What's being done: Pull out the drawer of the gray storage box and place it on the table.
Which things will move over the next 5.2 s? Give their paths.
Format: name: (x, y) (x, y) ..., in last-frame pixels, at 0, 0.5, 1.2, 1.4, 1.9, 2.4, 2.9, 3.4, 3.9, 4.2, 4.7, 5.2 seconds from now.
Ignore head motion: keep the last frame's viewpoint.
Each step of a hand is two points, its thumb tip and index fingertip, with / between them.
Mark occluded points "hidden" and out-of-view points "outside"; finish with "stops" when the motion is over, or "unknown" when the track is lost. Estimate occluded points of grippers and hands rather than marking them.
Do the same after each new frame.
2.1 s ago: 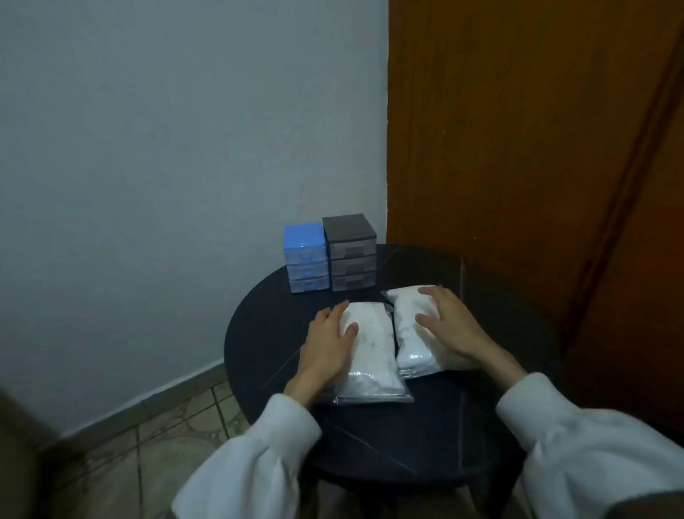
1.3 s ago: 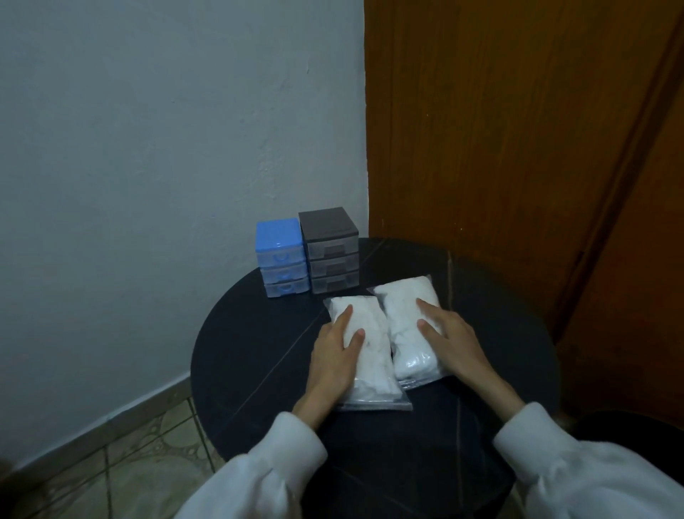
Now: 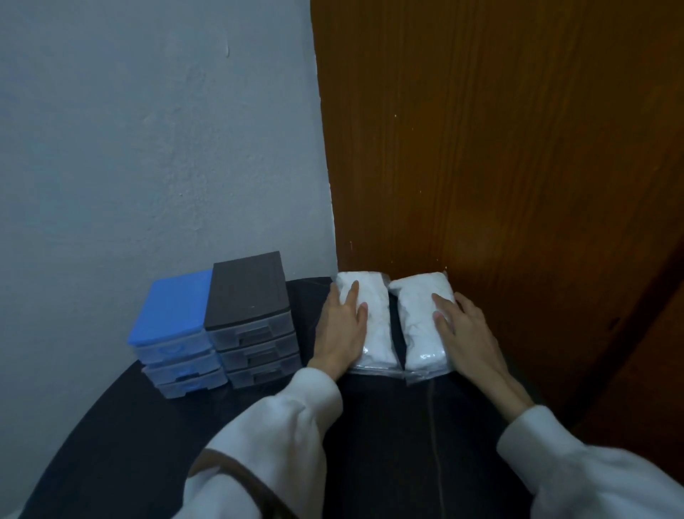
gray storage box: (252, 319) (252, 319) (259, 339) (266, 352) (267, 353) (264, 347) (267, 345) (267, 347) (266, 355) (263, 359) (266, 355) (263, 352)
clear drawer with white label: (252, 329) (252, 329) (252, 329) (261, 365) (251, 395) (233, 456) (225, 469) outside outside outside outside outside
clear plastic drawer: (259, 352) (259, 352) (259, 352) (259, 352) (259, 352) (259, 352) (259, 352) (259, 352) (259, 352) (259, 352) (261, 402) (248, 431)
left hand: (364, 298)/(352, 275) (326, 288)/(327, 259) (254, 328)/(262, 291) (255, 339)/(268, 308) (256, 344)/(271, 313) (263, 337)/(270, 303) (278, 332)/(283, 298) (280, 332)/(285, 297) (277, 330)/(283, 298) (274, 338)/(283, 298) (279, 332)/(284, 299) (279, 331)/(284, 297)
right hand: (437, 307)/(438, 286) (372, 324)/(367, 298) (290, 358)/(292, 316) (294, 350)/(302, 329) (301, 354)/(297, 348) (299, 375)/(305, 359) (304, 371)/(298, 347) (309, 397)/(302, 373) (439, 412)/(436, 391) (470, 425)/(475, 395) (293, 401)/(311, 353) (303, 386)/(304, 392)

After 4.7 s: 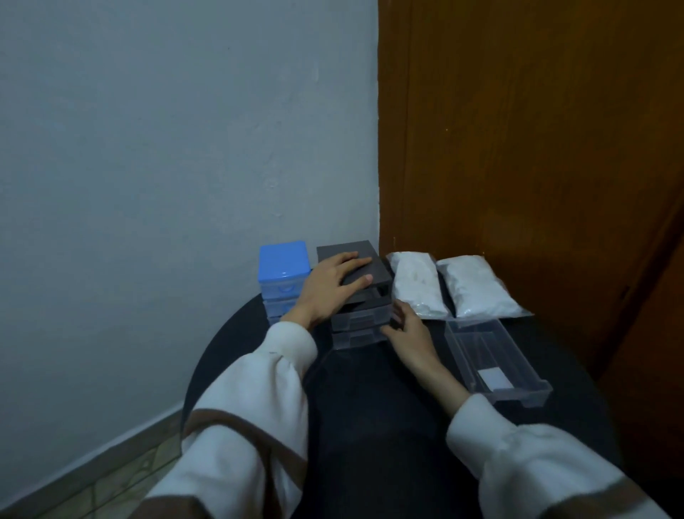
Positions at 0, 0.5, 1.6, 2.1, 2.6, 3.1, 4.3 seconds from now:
clear plastic drawer: (361, 317) (362, 325) (384, 362) (444, 364) (433, 377) stops
clear plastic drawer: (359, 337) (359, 337) (359, 337) (359, 337) (359, 337) (355, 335) (363, 359)
left hand: (370, 274)/(369, 255) (370, 274)/(369, 254) (371, 273)/(368, 253) (369, 273)/(368, 252) (356, 263)/(345, 245) (340, 341)/(325, 318) (341, 347)/(331, 327)
right hand: (378, 324)/(387, 296) (386, 313)/(386, 318) (412, 344)/(402, 316) (466, 345)/(461, 316) (412, 304)/(405, 278) (335, 286)/(334, 257) (334, 284)/(327, 258)

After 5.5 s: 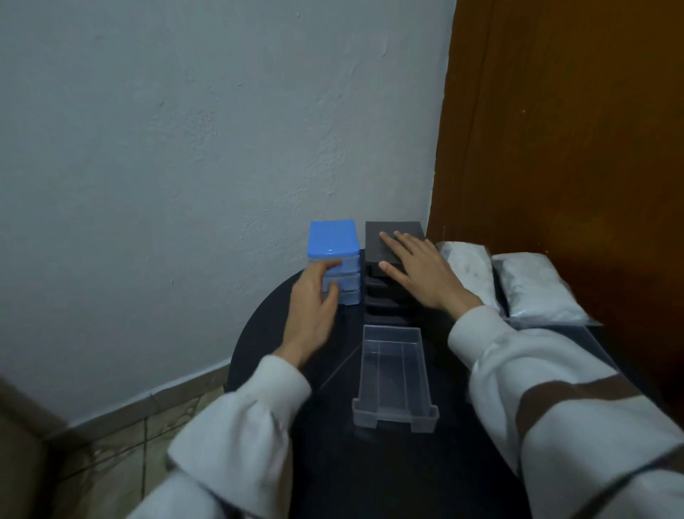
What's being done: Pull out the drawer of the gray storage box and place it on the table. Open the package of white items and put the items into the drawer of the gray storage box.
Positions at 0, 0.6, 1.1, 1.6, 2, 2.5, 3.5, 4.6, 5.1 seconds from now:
clear bag of white pads: (538, 289) (538, 289) (538, 289) (538, 289) (538, 289) (538, 289) (529, 287) (585, 350) (579, 349)
gray storage box: (394, 273) (378, 258) stops
clear drawer with white label: (577, 341) (577, 341) (577, 341) (576, 379) (463, 357) (413, 328) (404, 328) stops
clear plastic drawer: (491, 374) (491, 374) (491, 374) (486, 375) (390, 366) (347, 336) stops
clear plastic drawer: (394, 378) (394, 378) (394, 378) (378, 371) (323, 367) (290, 341) stops
left hand: (334, 280)/(339, 260) (335, 255)/(337, 236) (421, 342)/(424, 309) (421, 361)/(415, 322) (359, 353)/(355, 319) (329, 328)/(324, 301) (490, 306)/(488, 277) (593, 385)/(607, 366) (576, 415)/(587, 396)
right hand: (381, 262)/(382, 231) (368, 248)/(371, 221) (459, 325)/(453, 290) (503, 374)/(503, 326) (413, 355)/(415, 315) (371, 329)/(376, 294) (542, 295)/(558, 274) (587, 373)/(612, 346) (596, 382)/(612, 352)

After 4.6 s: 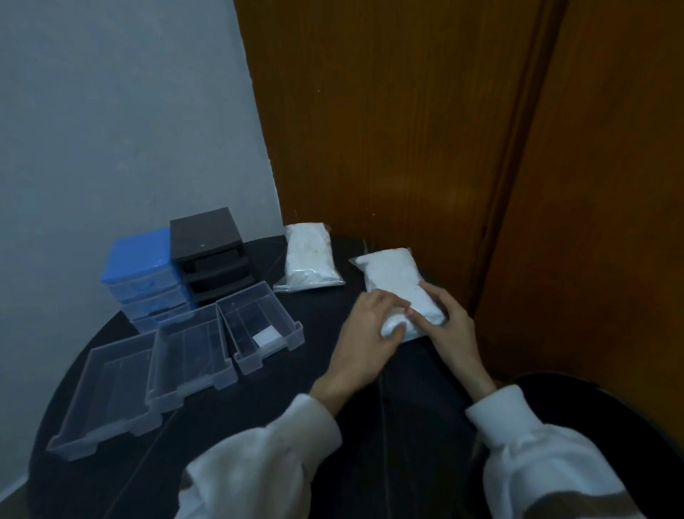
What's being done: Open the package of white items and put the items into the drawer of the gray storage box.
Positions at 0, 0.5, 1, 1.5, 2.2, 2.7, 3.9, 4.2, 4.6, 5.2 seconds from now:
clear bag of white pads: (400, 291) (397, 291) (383, 275) (381, 278) (386, 280) (386, 280) (388, 282) (385, 284) (380, 285) (366, 288)
left hand: (405, 319)/(410, 300) (403, 347)/(406, 329) (389, 316)/(391, 315) (396, 323)/(400, 318) (390, 324)/(394, 315) (387, 326)/(392, 320) (381, 313)/(380, 318) (358, 297)/(358, 300) (375, 308)/(390, 288) (389, 304)/(387, 283)
right hand: (405, 309)/(417, 281) (413, 314)/(418, 286) (416, 304)/(432, 288) (407, 312)/(401, 318) (398, 323)/(395, 323) (394, 324)/(393, 323) (404, 320)/(405, 330) (413, 321)/(420, 319) (422, 314)/(419, 309) (414, 311)/(416, 294)

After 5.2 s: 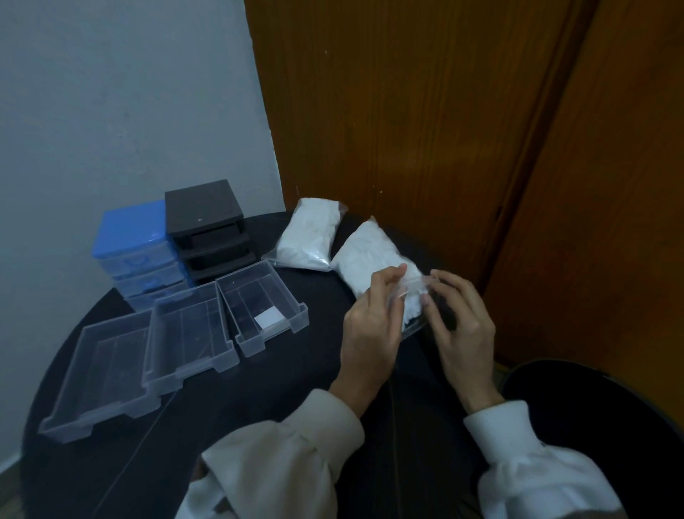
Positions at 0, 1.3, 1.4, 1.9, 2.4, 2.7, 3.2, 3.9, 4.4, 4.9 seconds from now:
clear drawer with white label: (262, 306) (262, 306) (262, 306) (262, 306) (262, 306) (262, 306) (262, 306) (260, 303) (294, 329) (295, 326)
white square pad: hidden hidden hidden hidden (414, 303) (421, 307) (429, 308) (408, 289) (336, 301) (288, 348)
left hand: (403, 288)/(401, 266) (390, 285)/(392, 262) (390, 285)/(391, 264) (397, 294)/(389, 262) (392, 295)/(390, 265) (395, 294)/(394, 266) (393, 293)/(392, 267) (300, 323)/(302, 294) (281, 337)/(296, 312) (268, 353)/(260, 310)
right hand: (427, 296)/(429, 277) (425, 304)/(425, 283) (420, 306)/(421, 285) (421, 302)/(415, 298) (408, 310)/(413, 295) (418, 306)/(417, 302) (433, 305)/(426, 299) (420, 281)/(416, 269) (351, 290)/(352, 278) (304, 334)/(293, 333)

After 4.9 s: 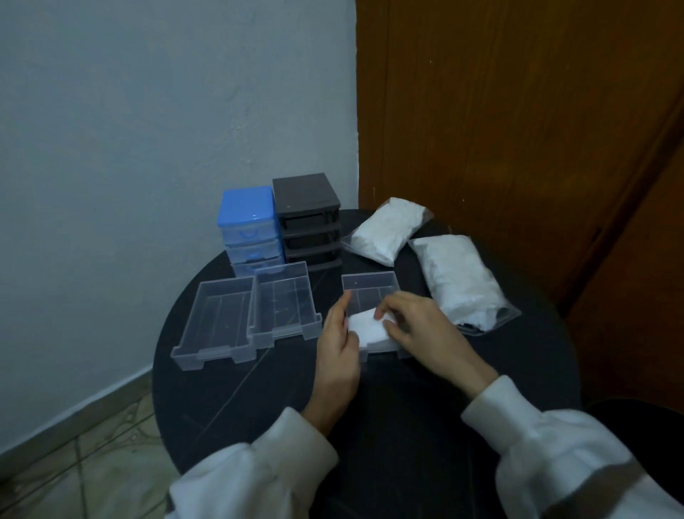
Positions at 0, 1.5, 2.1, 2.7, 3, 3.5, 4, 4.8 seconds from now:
white square pad: hidden hidden (492, 315) (486, 314) (493, 319) (493, 318) (503, 323) (523, 333)
left hand: (350, 331)/(348, 291) (487, 309)/(487, 280) (482, 311)/(485, 286) (487, 308)/(483, 288) (479, 307)/(479, 288) (485, 307)/(481, 289) (480, 306)/(479, 290) (510, 321)/(500, 290)
right hand: (386, 319)/(376, 316) (488, 319)/(498, 308) (496, 321)/(497, 315) (491, 319)/(489, 320) (499, 323)/(497, 320) (487, 319)/(499, 311) (507, 322)/(506, 320) (549, 333)/(543, 337)

